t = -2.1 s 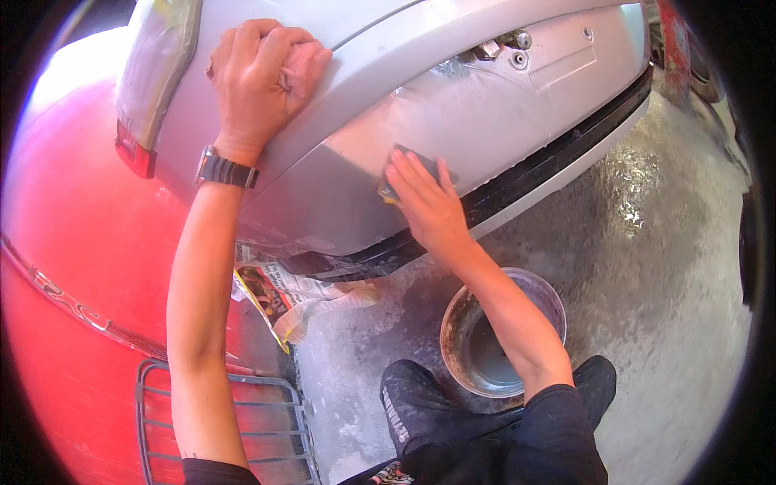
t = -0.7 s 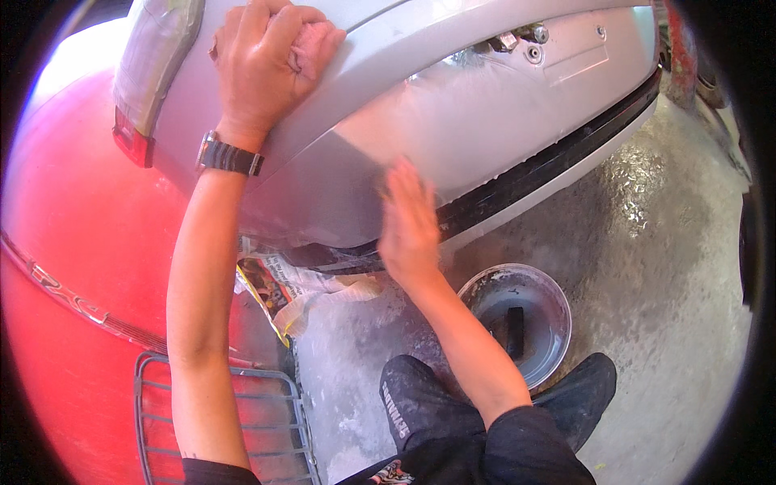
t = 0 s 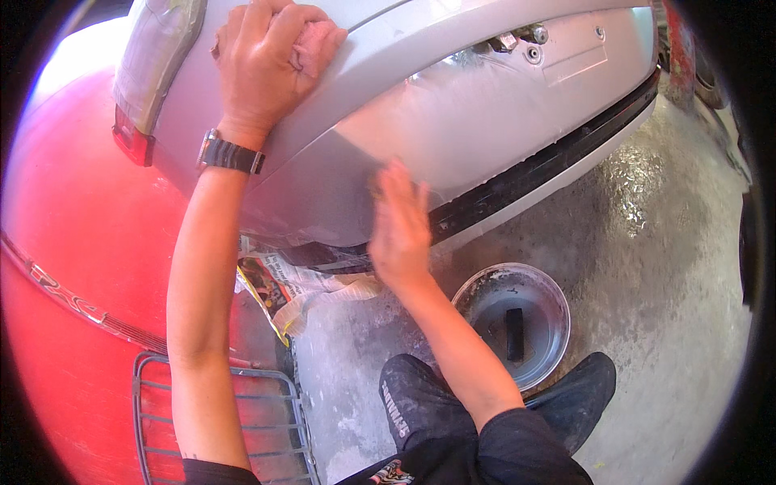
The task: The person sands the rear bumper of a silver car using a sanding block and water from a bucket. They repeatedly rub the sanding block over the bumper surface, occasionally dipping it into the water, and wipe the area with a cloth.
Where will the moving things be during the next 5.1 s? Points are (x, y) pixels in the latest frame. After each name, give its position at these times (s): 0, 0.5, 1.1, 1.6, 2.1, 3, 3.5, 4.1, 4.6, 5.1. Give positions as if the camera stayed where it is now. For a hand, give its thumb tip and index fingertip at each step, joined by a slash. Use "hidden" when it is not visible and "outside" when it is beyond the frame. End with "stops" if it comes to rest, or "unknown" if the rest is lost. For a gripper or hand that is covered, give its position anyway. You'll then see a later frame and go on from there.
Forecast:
sanding block wrapped in gray sandpaper: (388, 188) (429, 198) (504, 227) (515, 251) (524, 246) (544, 251) (493, 203) (396, 134) (415, 152) (425, 144)
pink cloth: (315, 46) (324, 44) (330, 153) (410, 262) (358, 225) (433, 293) (456, 314) (472, 311) stops
left hand: (336, 32)/(323, 18) (342, 27)/(320, 20) (403, 175)/(415, 155) (404, 251)/(403, 198) (337, 213)/(330, 137) (373, 229)/(364, 163) (456, 309)/(448, 285) (478, 308)/(474, 295) stops
right hand: (372, 198)/(375, 163) (433, 214)/(433, 186) (513, 226)/(506, 214) (538, 246)/(526, 240) (550, 236)/(530, 231) (571, 238)/(549, 236) (492, 217)/(490, 185) (399, 171)/(402, 132) (413, 172)/(407, 137) (431, 162)/(415, 131)

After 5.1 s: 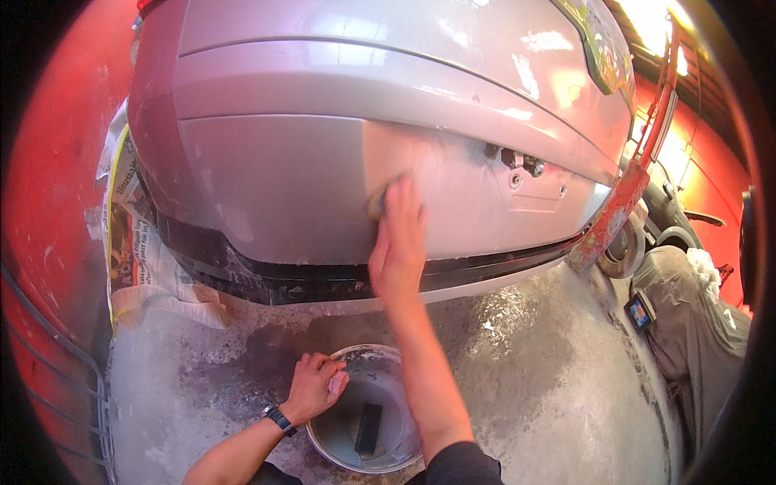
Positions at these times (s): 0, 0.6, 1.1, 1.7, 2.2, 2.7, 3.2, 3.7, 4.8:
sanding block wrapped in gray sandpaper: (389, 199) (395, 221) (436, 253) (399, 233) (389, 242) (399, 235) (390, 225) (432, 249) (414, 238)
right hand: (381, 218)/(390, 182) (389, 230)/(393, 195) (433, 272)/(427, 245) (402, 258)/(397, 225) (381, 259)/(390, 225) (386, 259)/(405, 228) (389, 244)/(401, 212) (410, 258)/(425, 230) (401, 246)/(402, 215)

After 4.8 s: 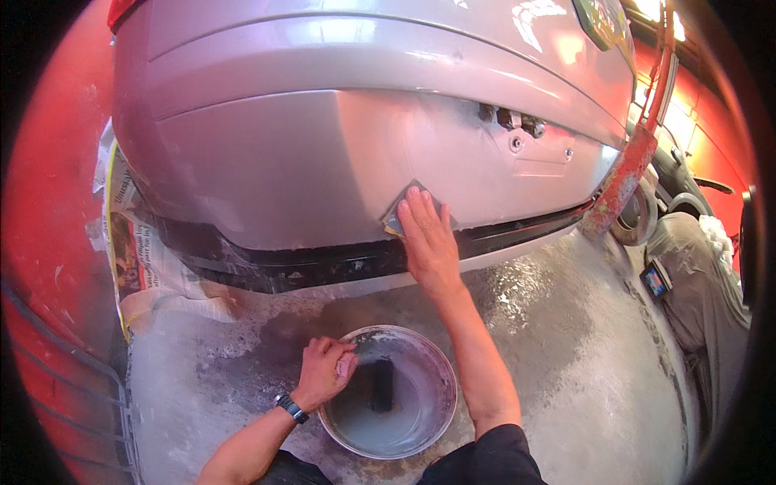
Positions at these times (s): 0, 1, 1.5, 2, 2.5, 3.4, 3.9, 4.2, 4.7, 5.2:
sanding block wrapped in gray sandpaper: (411, 211) (393, 208) (385, 238) (358, 193) (351, 198) (399, 219) (417, 221) (377, 227) (461, 223) (453, 222)
right hand: (399, 220)/(395, 187) (391, 238)/(377, 205) (377, 251)/(386, 217) (337, 217)/(362, 184) (331, 220)/(362, 186) (384, 236)/(408, 212) (404, 239)/(424, 217) (386, 242)/(404, 217) (438, 234)/(457, 213) (448, 236)/(455, 209)

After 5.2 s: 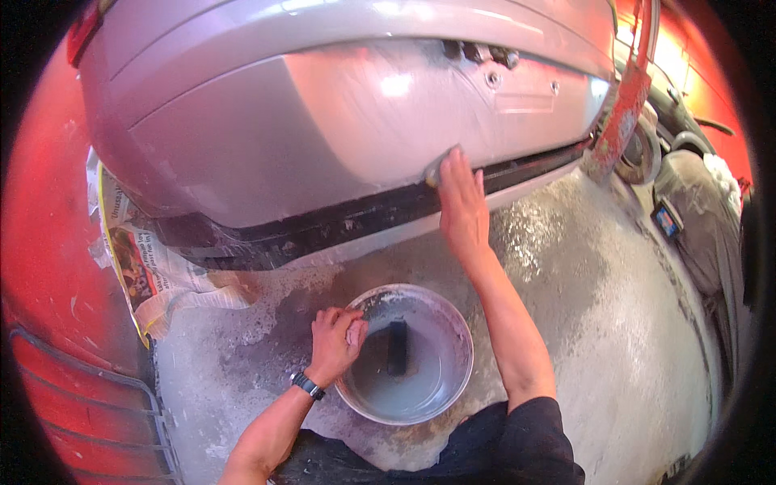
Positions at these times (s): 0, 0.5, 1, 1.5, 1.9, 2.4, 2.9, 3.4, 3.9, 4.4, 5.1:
sanding block wrapped in gray sandpaper: (445, 171) (401, 174) (307, 96) (317, 145) (313, 137) (294, 90) (300, 81) (310, 94) (350, 166) (346, 75) (336, 85)
right hand: (443, 186)/(445, 157) (381, 194)/(374, 158) (296, 143)/(318, 100) (305, 167)/(314, 121) (301, 157)/(312, 115) (285, 131)/(304, 85) (284, 114)/(302, 74) (305, 127)/(322, 93) (340, 170)/(353, 139) (346, 102)/(352, 71) (339, 105)/(345, 74)

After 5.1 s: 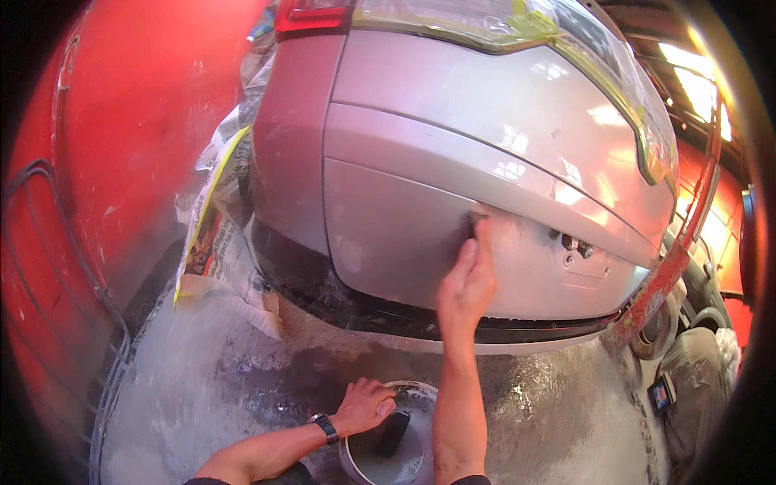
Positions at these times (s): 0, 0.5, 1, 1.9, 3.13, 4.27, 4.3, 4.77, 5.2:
sanding block wrapped in gray sandpaper: (479, 226) (485, 221) (492, 218) (461, 213) (508, 225) (487, 218) (490, 222) (461, 255) (480, 241)
right hand: (476, 242)/(487, 220) (471, 235)/(487, 213) (477, 230)/(494, 209) (466, 233)/(478, 208) (496, 238)/(503, 216) (468, 231)/(491, 214) (466, 239)/(487, 222) (447, 272)/(467, 246) (469, 256)/(486, 233)

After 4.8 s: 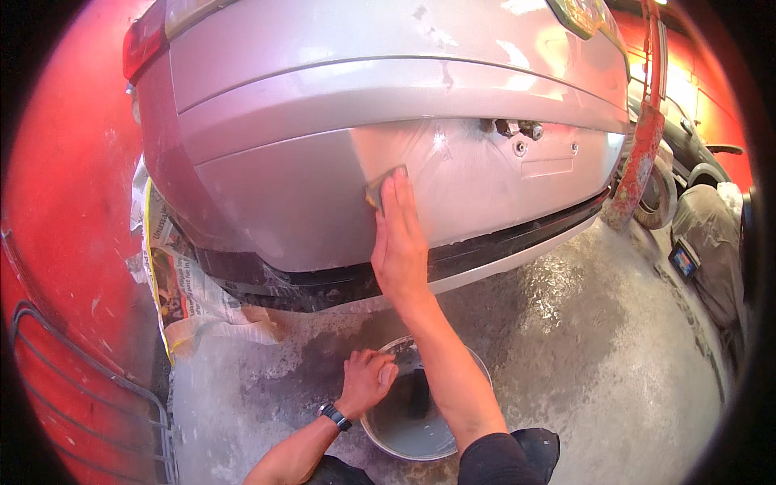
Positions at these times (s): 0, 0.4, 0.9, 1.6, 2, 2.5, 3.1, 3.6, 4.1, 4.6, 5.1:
sanding block wrapped in gray sandpaper: (386, 190) (401, 166) (424, 145) (414, 159) (402, 207) (392, 197) (388, 222) (412, 221) (380, 251) (422, 333) (507, 323)
pink cloth: (387, 375) (389, 374) (391, 374) (391, 374) (387, 373) (391, 373) (386, 372) (394, 372) (403, 372) (414, 372) (430, 385)
left hand: (394, 370)/(391, 358) (395, 370)/(393, 358) (397, 372)/(395, 359) (397, 371)/(395, 359) (394, 370)/(392, 358) (396, 370)/(394, 359) (390, 372)/(389, 359) (388, 377)/(388, 362) (391, 371)/(386, 353) (413, 329)/(418, 331) (431, 377)/(433, 385)
right hand: (379, 215)/(386, 179) (397, 188)/(404, 156) (420, 170)/(424, 138) (399, 192)/(417, 158) (391, 218)/(411, 189) (384, 211)/(399, 181) (376, 228)/(390, 197) (391, 243)/(417, 216) (376, 266)/(380, 245) (456, 323)/(453, 310) (511, 319)/(508, 307)

